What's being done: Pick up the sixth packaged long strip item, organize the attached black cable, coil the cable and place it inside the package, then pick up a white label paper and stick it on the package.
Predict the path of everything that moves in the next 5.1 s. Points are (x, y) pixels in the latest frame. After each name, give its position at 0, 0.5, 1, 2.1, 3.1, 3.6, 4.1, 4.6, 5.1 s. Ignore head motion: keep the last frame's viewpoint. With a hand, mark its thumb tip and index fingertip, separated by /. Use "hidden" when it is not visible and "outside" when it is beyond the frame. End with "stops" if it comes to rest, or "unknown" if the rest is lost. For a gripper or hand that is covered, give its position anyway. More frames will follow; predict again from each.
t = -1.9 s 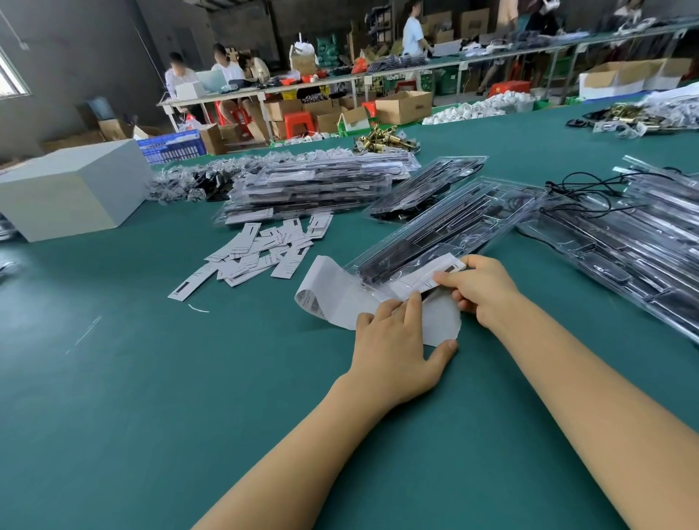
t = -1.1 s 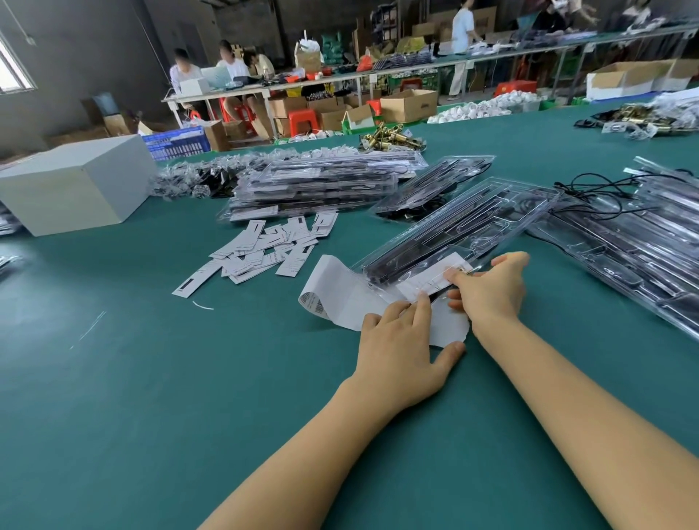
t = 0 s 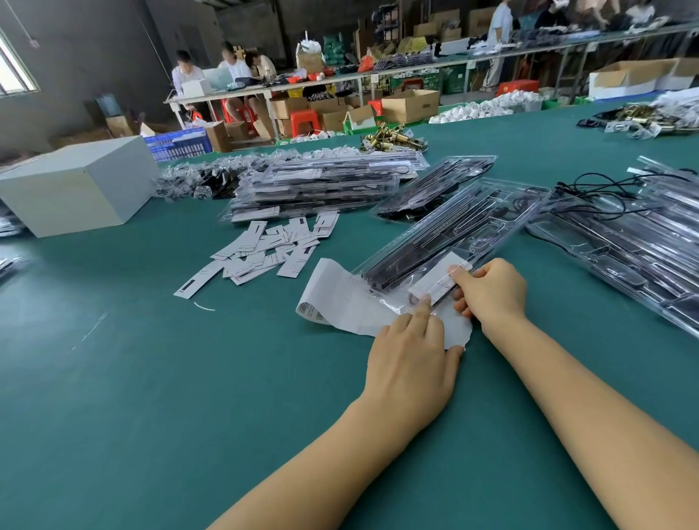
clear blister package of black strips: (457, 237) (456, 236) (456, 236) (433, 241) (422, 235) (417, 241) (519, 29) (415, 240) (392, 254)
white barcode label sheet: (369, 309) (369, 309) (443, 328) stops
white slotted card: (439, 280) (442, 279) (443, 280) (422, 285) (415, 277) (386, 266) hidden hidden hidden
left hand: (458, 341)/(432, 325) (458, 339)/(431, 313) (365, 292)/(373, 312) (391, 309)/(389, 308) (378, 288)/(380, 297) (337, 267)/(341, 278) (316, 250)/(339, 272) (320, 258)/(322, 256) (300, 274)/(305, 272)
right hand: (453, 265)/(465, 283) (448, 259)/(453, 283) (439, 277)/(454, 280) (421, 280)/(442, 273) (416, 273)/(439, 268) (418, 288)/(422, 245) (543, 33)/(519, 86) (450, 251)/(447, 261) (406, 271)/(422, 293)

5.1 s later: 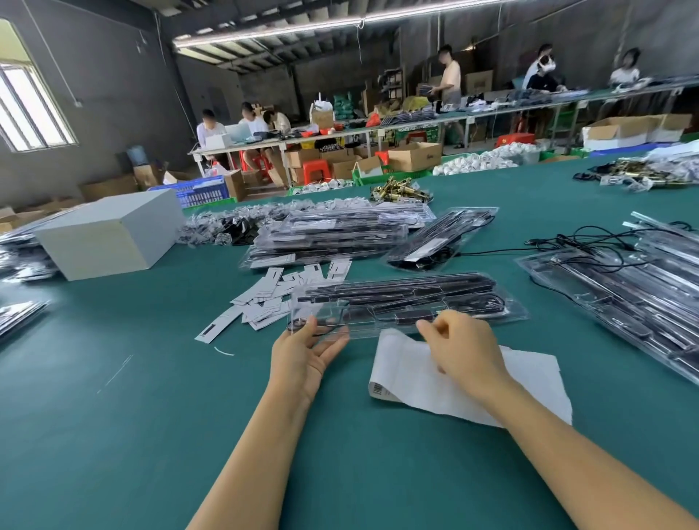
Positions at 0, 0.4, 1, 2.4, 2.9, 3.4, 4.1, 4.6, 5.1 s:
white barcode label sheet: (464, 382) (474, 378) (490, 372) (402, 319) (401, 298) (403, 341) (396, 342) (398, 341) (403, 336)
small barcode sticker: hidden hidden hidden hidden hidden (416, 315) (408, 317) (422, 327) (435, 283)
left hand: (318, 321)/(322, 318) (312, 324)/(302, 344) (315, 337)/(331, 315) (330, 303)/(332, 305) (334, 295)/(369, 339) (397, 341)/(397, 327) (393, 334)/(377, 316) (393, 341)/(382, 322) (392, 340)/(372, 317)
right hand: (418, 319)/(435, 341) (356, 406)/(361, 358) (391, 339)/(398, 354) (441, 298)/(432, 291) (446, 291)/(451, 279) (417, 312)/(414, 300) (396, 325)/(405, 318) (400, 321)/(408, 326) (451, 267)/(448, 270)

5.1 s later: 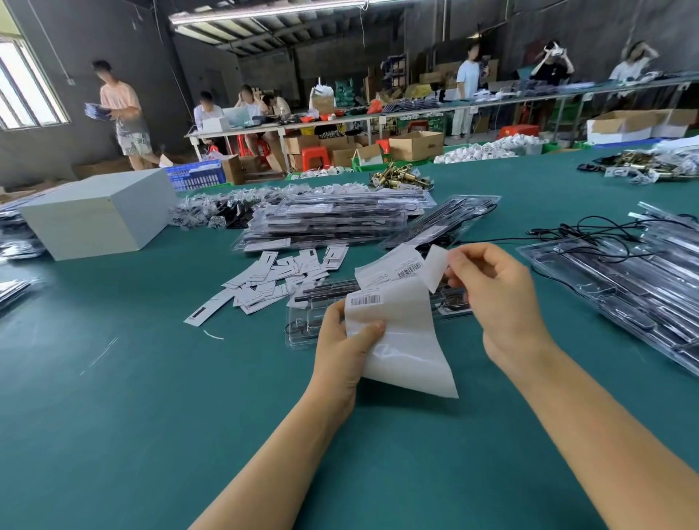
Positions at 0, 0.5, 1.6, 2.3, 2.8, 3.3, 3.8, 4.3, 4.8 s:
white barcode label sheet: (399, 322) (431, 337) (513, 329) (514, 326) (514, 326) (514, 326) (514, 326) (548, 337) (555, 336)
small barcode sticker: (434, 268) (455, 224) (330, 305) (331, 313) stops
left hand: (387, 327)/(367, 303) (403, 339)/(420, 287) (450, 394)/(468, 352) (452, 398)/(470, 355) (458, 403)/(468, 353) (460, 412)/(473, 358) (458, 396)/(474, 355) (415, 333)/(407, 357) (283, 322)/(282, 325)
right hand: (451, 252)/(448, 254) (460, 248)/(466, 236) (339, 294)/(336, 296) (336, 299)/(340, 298) (353, 295)/(371, 287) (315, 306)/(357, 288) (401, 275)/(416, 269) (419, 315)/(426, 288) (416, 319)/(428, 288)

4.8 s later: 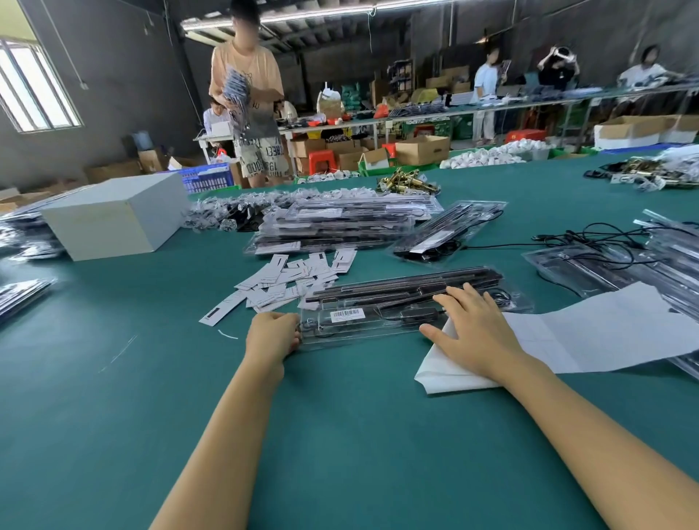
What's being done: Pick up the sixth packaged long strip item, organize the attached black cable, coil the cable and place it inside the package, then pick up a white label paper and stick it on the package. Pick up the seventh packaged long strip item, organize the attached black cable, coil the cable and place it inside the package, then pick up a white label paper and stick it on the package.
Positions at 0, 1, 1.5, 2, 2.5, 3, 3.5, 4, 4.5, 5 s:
clear blister package of black strips: (412, 306) (425, 285) (420, 259) (559, 117) (419, 182) (368, 193) (355, 197) stops
white barcode label sheet: (557, 340) (557, 340) (584, 357) (529, 353) (454, 318) (471, 318) stops
small barcode sticker: (347, 315) (369, 286) (394, 252) hidden hidden hidden hidden hidden hidden hidden
white slotted card: hidden hidden hidden (507, 252) (394, 178) (331, 203) (320, 208) hidden hidden hidden
left hand: (295, 323)/(295, 326) (321, 290)/(310, 285) (455, 368)/(456, 341) (446, 363)/(443, 347) (400, 335)/(400, 330) (397, 334)/(395, 321) (397, 333)/(395, 322) (395, 333)/(395, 321) (395, 342)/(396, 330) (393, 343)/(394, 328)
right hand: (424, 322)/(435, 292) (423, 329)/(440, 283) (455, 280)/(465, 277) (526, 194)/(526, 205) (444, 188)/(429, 195) (373, 189)/(366, 204) (358, 212)/(354, 217) (393, 272)/(392, 278) (460, 316)/(455, 322) (592, 322)/(609, 294)

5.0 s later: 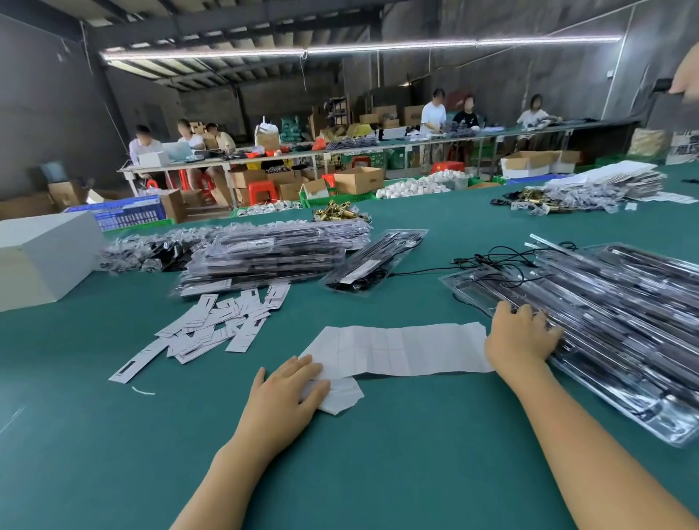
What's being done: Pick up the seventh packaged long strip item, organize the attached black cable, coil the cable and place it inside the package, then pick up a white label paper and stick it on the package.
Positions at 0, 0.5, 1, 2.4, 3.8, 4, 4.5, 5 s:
white barcode label sheet: (388, 351) (388, 351) (337, 367) (311, 364) stops
clear blister package of black strips: (568, 355) (523, 362) (402, 340) (405, 335) (428, 324) stops
black USB cable: hidden hidden (302, 330) (219, 345) (314, 340) (332, 363) (342, 345) (357, 355)
left hand: (323, 376)/(325, 361) (322, 376)/(324, 360) (328, 376)/(323, 359) (244, 354)/(231, 334) (310, 348)/(301, 348) (339, 358)/(332, 351) (307, 342)/(322, 338) (317, 349)/(319, 348)
right hand: (497, 335)/(508, 309) (443, 332)/(445, 316) (378, 368)/(359, 344) (415, 364)/(387, 335) (354, 353)/(348, 311) (352, 350)/(336, 336) (363, 353)/(368, 350) (382, 352)/(369, 351)

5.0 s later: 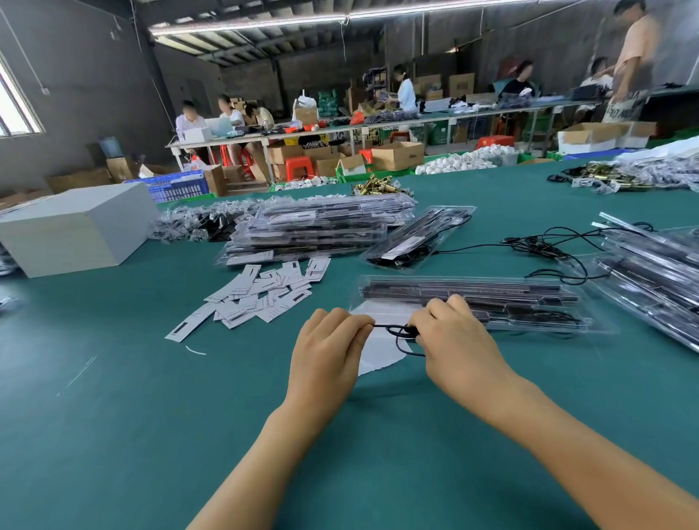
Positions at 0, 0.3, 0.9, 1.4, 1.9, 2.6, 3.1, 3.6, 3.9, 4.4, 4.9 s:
black USB cable: (402, 332) (398, 323) (403, 315) (404, 314) (419, 311) (406, 328) (403, 328) (405, 323) (406, 322) (404, 323) (433, 308)
left hand: (361, 323)/(364, 323) (354, 315)/(367, 317) (376, 326)/(385, 318) (385, 329)/(396, 318) (395, 347)/(415, 316) (370, 329)/(371, 333) (381, 334)/(388, 306) (388, 340)/(397, 309) (382, 343)/(392, 318) (379, 352)/(396, 329) (376, 336)/(388, 320)
right hand: (428, 331)/(414, 328) (402, 325)/(392, 323) (399, 318)/(394, 311) (397, 320)/(387, 317) (413, 309)/(406, 322) (406, 317)/(397, 327) (405, 319)/(395, 328) (402, 316)/(388, 323) (403, 318)/(389, 326) (395, 316)/(387, 336) (431, 295)/(424, 304)

